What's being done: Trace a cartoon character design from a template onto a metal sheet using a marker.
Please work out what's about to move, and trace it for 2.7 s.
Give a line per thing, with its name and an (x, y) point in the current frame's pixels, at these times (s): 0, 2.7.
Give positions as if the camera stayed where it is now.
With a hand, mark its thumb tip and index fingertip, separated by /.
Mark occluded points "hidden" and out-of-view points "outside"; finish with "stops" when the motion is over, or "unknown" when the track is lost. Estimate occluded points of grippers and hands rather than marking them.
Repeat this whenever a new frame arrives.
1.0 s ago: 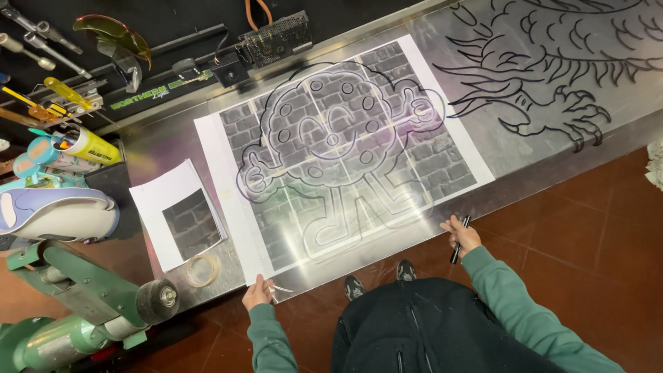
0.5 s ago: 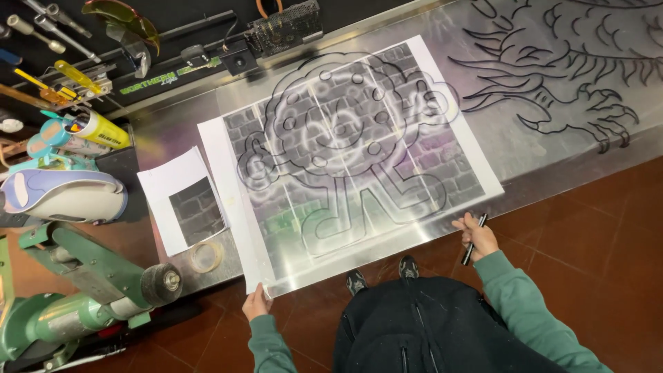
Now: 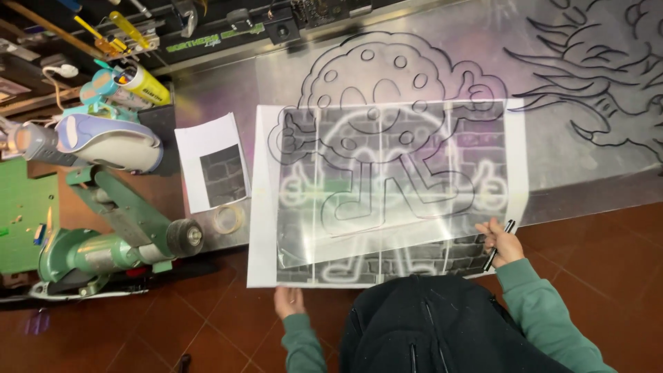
clear sheet with traced cookie character: (381, 140) (366, 157)
black marker: (498, 246) (482, 255)
left hand: (280, 287)/(282, 281) (322, 329)/(319, 311)
right hand: (493, 219)/(484, 223) (481, 229)/(471, 234)

